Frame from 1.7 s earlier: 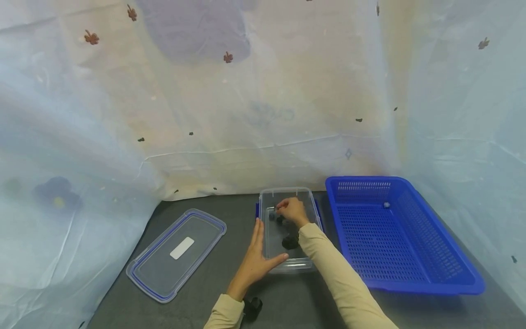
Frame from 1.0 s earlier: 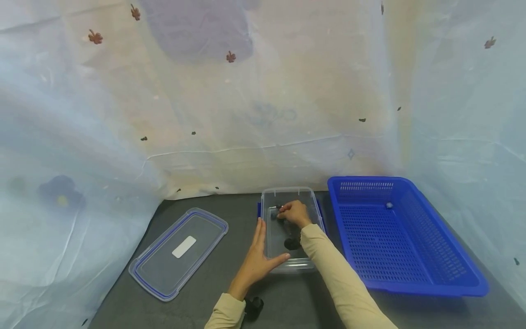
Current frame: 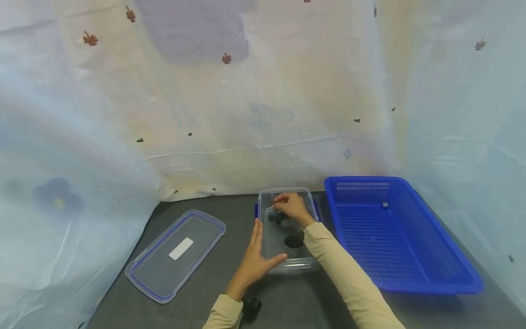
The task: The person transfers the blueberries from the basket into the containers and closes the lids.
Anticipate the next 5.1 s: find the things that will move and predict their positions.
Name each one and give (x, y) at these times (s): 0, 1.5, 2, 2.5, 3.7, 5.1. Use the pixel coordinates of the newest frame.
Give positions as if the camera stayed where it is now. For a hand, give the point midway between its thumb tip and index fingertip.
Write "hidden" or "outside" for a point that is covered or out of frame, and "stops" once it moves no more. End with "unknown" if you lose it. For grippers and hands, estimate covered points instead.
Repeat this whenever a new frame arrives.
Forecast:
right hand: (270, 205) (296, 189) (336, 179) (366, 182) (383, 204) (377, 208)

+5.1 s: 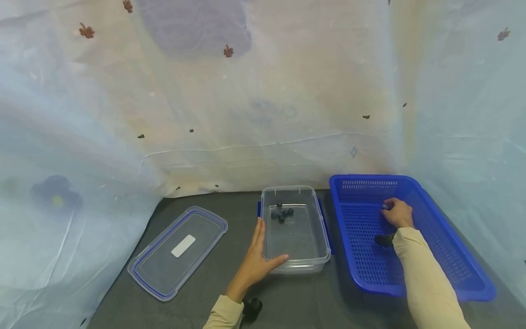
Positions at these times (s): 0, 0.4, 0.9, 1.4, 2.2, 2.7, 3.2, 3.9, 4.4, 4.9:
blueberry: (385, 207) (383, 207) (379, 196) (374, 187) (353, 183) (328, 188) (300, 186) (281, 190) (279, 200) (279, 206)
right hand: (384, 208) (382, 207) (378, 195) (374, 187) (349, 183) (324, 189) (297, 187) (279, 191) (277, 200) (277, 207)

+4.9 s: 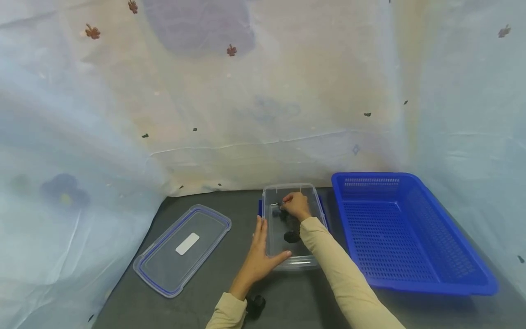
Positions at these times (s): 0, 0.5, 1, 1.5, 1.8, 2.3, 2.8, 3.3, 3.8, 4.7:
clear plastic lid with blue seal: (183, 249) (183, 249) (183, 249) (183, 249) (183, 249) (183, 249) (183, 249) (186, 251) (197, 242) (215, 221)
left hand: (274, 236) (271, 236) (271, 236) (265, 231) (243, 225) (189, 222) (168, 227) (166, 232) (171, 233) (183, 220)
right hand: (280, 205) (278, 207) (279, 202) (275, 192) (256, 192) (215, 241) (207, 254) (204, 257) (212, 245) (237, 214)

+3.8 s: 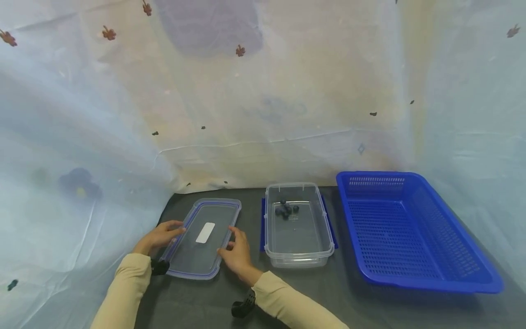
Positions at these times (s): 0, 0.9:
clear plastic lid with blue seal: (204, 237) (222, 216)
left hand: (179, 229) (191, 215)
right hand: (219, 240) (243, 210)

